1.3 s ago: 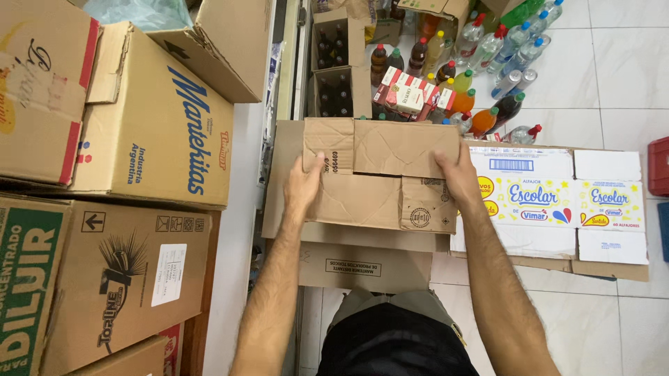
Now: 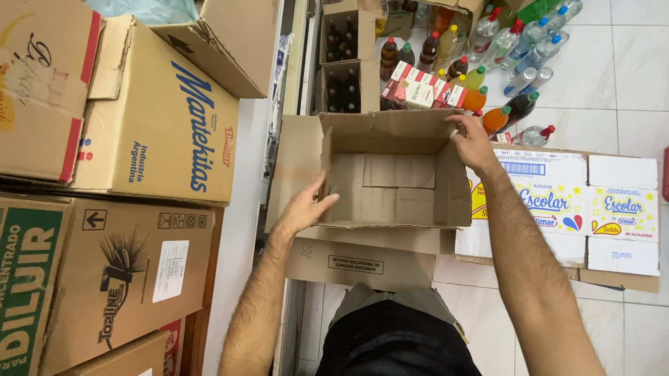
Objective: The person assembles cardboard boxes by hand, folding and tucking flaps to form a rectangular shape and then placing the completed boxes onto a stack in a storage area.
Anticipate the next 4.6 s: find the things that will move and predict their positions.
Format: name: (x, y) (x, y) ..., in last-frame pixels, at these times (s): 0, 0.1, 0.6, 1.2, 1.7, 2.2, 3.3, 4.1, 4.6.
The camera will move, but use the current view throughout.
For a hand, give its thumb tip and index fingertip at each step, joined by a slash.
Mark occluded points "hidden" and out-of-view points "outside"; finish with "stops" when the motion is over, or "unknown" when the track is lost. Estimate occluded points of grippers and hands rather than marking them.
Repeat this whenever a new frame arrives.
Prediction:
plain brown cardboard box: (389, 172) (392, 172) (392, 171) (387, 184) (386, 187) (389, 184) (387, 187) (372, 245) outside
left hand: (338, 200)/(326, 174) (360, 215)/(347, 187) (368, 174)/(345, 148) (355, 170)/(335, 161) (330, 172)/(333, 181) (328, 170)/(330, 178) (324, 197)/(322, 197) (309, 338)/(286, 304) outside
right hand: (455, 141)/(445, 117) (456, 141)/(445, 117) (476, 123)/(450, 120) (421, 172)/(424, 171) (407, 188)/(422, 180) (355, 185)/(364, 168) (456, 182)/(442, 193) unknown

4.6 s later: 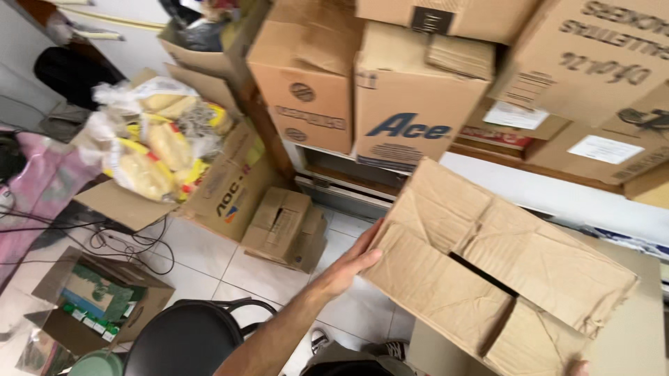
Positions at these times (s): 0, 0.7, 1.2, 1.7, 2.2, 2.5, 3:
plain brown cardboard box: (491, 274) (257, 188) (232, 69) outside outside outside outside
left hand: (377, 252)/(381, 220) (49, 143)/(98, 129) outside outside outside outside outside

